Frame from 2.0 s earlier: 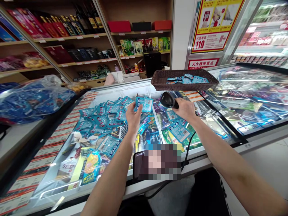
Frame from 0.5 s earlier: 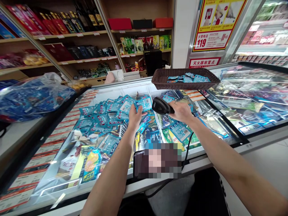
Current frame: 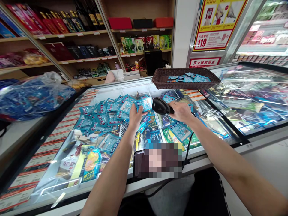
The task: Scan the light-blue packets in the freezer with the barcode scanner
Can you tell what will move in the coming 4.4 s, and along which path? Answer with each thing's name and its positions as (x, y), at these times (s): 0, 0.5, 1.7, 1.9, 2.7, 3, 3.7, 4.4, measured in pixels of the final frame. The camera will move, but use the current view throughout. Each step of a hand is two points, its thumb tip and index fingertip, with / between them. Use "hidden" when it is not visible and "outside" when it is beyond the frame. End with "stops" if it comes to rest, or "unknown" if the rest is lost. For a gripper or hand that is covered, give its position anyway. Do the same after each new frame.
black barcode scanner: (162, 106) (166, 103) (173, 97) (173, 97) (172, 98) (165, 103) (162, 107) (164, 104)
light-blue packet: (181, 131) (181, 131) (181, 131) (181, 131) (145, 104) stops
right hand: (169, 111)/(169, 107) (171, 109)/(172, 104) (176, 103)/(179, 100) (176, 103)/(180, 100) (176, 104)/(179, 101) (171, 109)/(171, 104) (168, 111)/(168, 106) (170, 110)/(170, 105)

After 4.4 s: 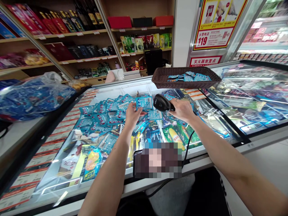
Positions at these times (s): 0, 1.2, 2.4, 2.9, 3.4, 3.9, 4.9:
black barcode scanner: (163, 104) (171, 97) (173, 96) (172, 97) (170, 98) (163, 106) (168, 100)
light-blue packet: hidden hidden (164, 111) (162, 111) (153, 109) (145, 104) (139, 105)
left hand: (144, 107)/(139, 105) (145, 111)/(145, 103) (159, 117)/(162, 116) (159, 118)/(161, 109) (152, 110)/(148, 102) (145, 106)/(139, 101) (140, 105)/(133, 97)
right hand: (170, 109)/(170, 104) (176, 103)/(178, 100) (177, 103)/(180, 99) (176, 104)/(179, 100) (175, 105)/(177, 101) (170, 111)/(170, 106) (173, 107)/(175, 102)

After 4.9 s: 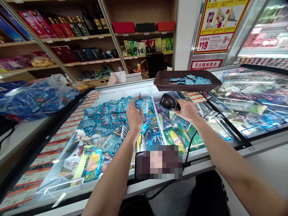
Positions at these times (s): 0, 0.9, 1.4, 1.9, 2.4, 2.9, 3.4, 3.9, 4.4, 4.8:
black barcode scanner: (170, 103) (188, 95) (193, 92) (193, 91) (190, 93) (188, 94) (183, 97) (169, 103) (162, 107) (160, 108)
light-blue packet: hidden hidden hidden hidden hidden (164, 114) (157, 102) (142, 106) (138, 103) (142, 104)
left hand: (142, 107)/(136, 99) (147, 111)/(147, 110) (174, 112)/(172, 104) (180, 113)/(178, 106) (173, 115)/(172, 108) (165, 105)/(160, 104) (159, 99)/(156, 100) (141, 106)/(138, 105) (136, 106)/(134, 104) (142, 108)/(137, 104)
right hand: (175, 109)/(176, 104) (190, 101)/(195, 98) (194, 97)/(197, 98) (195, 97)/(197, 97) (191, 99)/(194, 99) (190, 100)/(193, 100) (186, 103)/(189, 101) (175, 109)/(175, 103) (167, 112)/(168, 107) (166, 113)/(167, 108)

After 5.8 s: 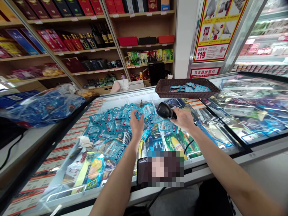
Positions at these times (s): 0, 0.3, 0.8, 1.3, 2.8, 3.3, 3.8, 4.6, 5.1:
black barcode scanner: (166, 112) (174, 106) (175, 106) (175, 107) (165, 118) (164, 120) (165, 118) (183, 103) (180, 104)
light-blue packet: (169, 127) (169, 127) (169, 127) (170, 126) (146, 114) (146, 114) (146, 113) hidden hidden
left hand: (144, 115)/(138, 110) (142, 117)/(133, 106) (154, 123)/(159, 118) (165, 128)/(169, 123) (145, 114)/(141, 114) unknown
right hand: (171, 117)/(173, 113) (179, 113)/(181, 109) (179, 113)/(182, 110) (178, 113)/(182, 111) (172, 122)/(171, 118) (170, 124)/(170, 120) (171, 123)/(171, 118) (184, 108)/(188, 108) (183, 109)/(186, 109)

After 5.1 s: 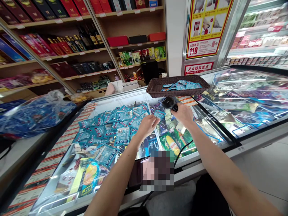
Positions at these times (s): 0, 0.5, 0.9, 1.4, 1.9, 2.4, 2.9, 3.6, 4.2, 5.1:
black barcode scanner: (170, 104) (168, 106) (160, 112) (159, 116) (159, 116) (159, 116) (161, 113) (161, 114) (165, 117) (165, 117)
light-blue packet: (159, 115) (156, 116) (145, 112) (141, 112) (141, 112) (141, 112) (142, 114) (141, 116) (143, 117) (146, 119)
left hand: (159, 121)/(159, 121) (157, 118)/(152, 116) (145, 115)/(142, 115) (141, 115)/(137, 112) (141, 115)/(138, 112) (141, 115)/(137, 112) (141, 116)/(140, 115) (141, 117)/(139, 110) (141, 115)/(127, 97) (115, 159)/(99, 144)
right hand: (172, 109)/(176, 108) (170, 111)/(173, 109) (166, 117)/(167, 112) (165, 121)/(165, 116) (164, 121)/(165, 116) (164, 121)/(165, 116) (166, 118)/(168, 114) (160, 122)/(166, 114) (161, 118)/(160, 97) (188, 95)/(190, 86)

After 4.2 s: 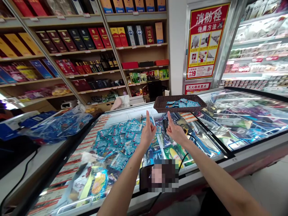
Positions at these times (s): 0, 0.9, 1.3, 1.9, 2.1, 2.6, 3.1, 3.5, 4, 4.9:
brown wicker basket with packets: (180, 103) (181, 103) (186, 105) (215, 110) (215, 110) (216, 112) stops
left hand: (155, 127)/(146, 113) (136, 159)/(125, 147) (134, 172)/(125, 159) (137, 172)/(128, 159) (141, 175)/(133, 160) (153, 179)/(146, 161) (153, 181)/(146, 161) (155, 176)/(146, 161) (150, 177)/(145, 161) (148, 182)/(143, 163)
right hand: (169, 130)/(169, 114) (190, 112)/(191, 105) (192, 113)/(196, 112) (202, 117)/(206, 119) (196, 119)/(202, 116) (174, 154)/(171, 147) (173, 158)/(170, 152) (173, 158)/(170, 155) (172, 161)/(169, 157) (173, 163)/(169, 162)

